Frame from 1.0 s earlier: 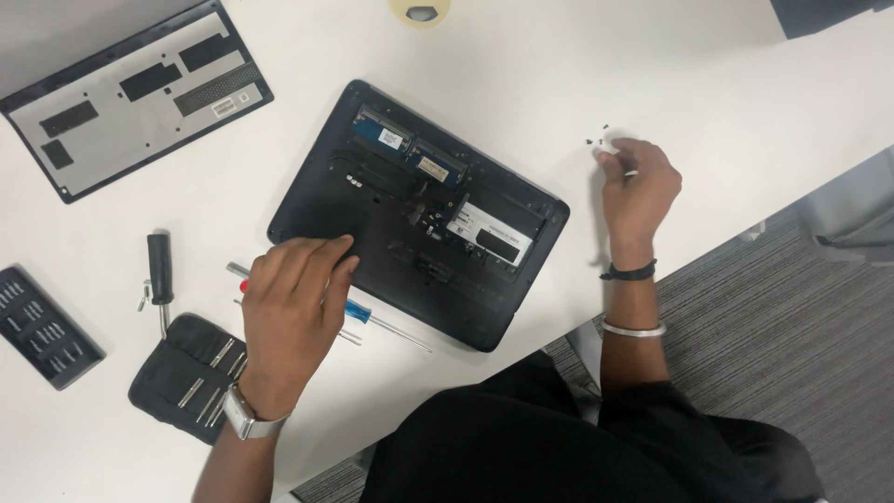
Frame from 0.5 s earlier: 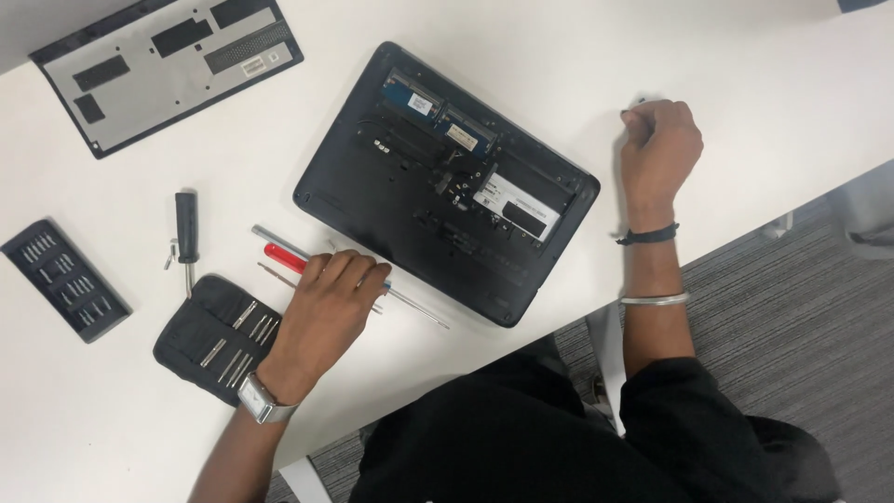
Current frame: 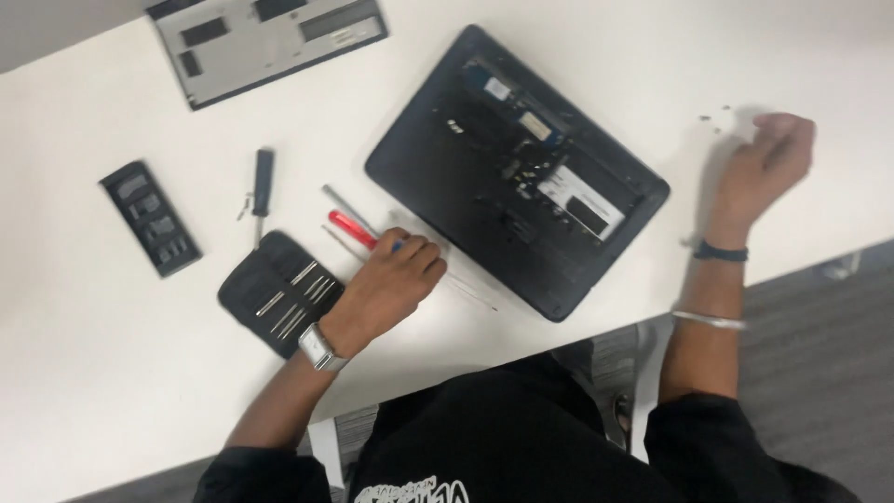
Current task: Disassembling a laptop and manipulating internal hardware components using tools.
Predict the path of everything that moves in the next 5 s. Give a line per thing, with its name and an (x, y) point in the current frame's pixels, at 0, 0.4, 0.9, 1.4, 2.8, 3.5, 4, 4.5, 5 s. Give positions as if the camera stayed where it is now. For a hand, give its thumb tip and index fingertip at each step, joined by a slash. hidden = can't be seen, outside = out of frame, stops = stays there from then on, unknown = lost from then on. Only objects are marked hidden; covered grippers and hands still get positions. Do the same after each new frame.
blue-handled screwdriver: (430, 267) (390, 232) (396, 211) (471, 188) (555, 129) (553, 127) (552, 128) (541, 143) (537, 179)
black laptop with open underside: (517, 173) (517, 173) (517, 173) (517, 173) (517, 173) (517, 173) (517, 173) (505, 211) (501, 207)
left hand: (423, 281)/(436, 269) (356, 243)/(376, 229) (387, 229)/(388, 205) (455, 194)/(452, 178) (534, 130)/(532, 123) (531, 130)/(530, 123) (527, 130)/(529, 123) (518, 142)/(520, 135) (528, 143)/(527, 160)
right hand: (783, 130)/(756, 136) (772, 155)/(753, 159) (725, 157)/(731, 152) (709, 181)/(708, 176) (638, 200)/(643, 193) (641, 198)/(645, 194) (638, 185)/(654, 184) (610, 244)/(627, 256) (607, 249)/(626, 254)

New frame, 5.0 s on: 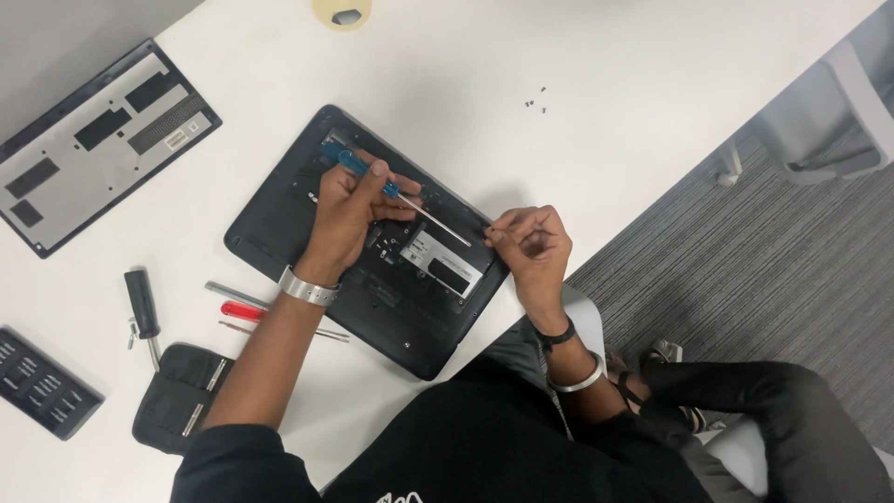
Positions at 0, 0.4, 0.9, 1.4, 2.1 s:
blue-handled screwdriver: (401, 197) (406, 197) (408, 201) (408, 202) (414, 210)
left hand: (381, 161)/(389, 176) (377, 171)/(392, 180) (381, 180)/(397, 182) (384, 186)/(396, 182) (402, 206)/(405, 194)
right hand: (499, 231)/(517, 231) (501, 236)/(524, 223) stops

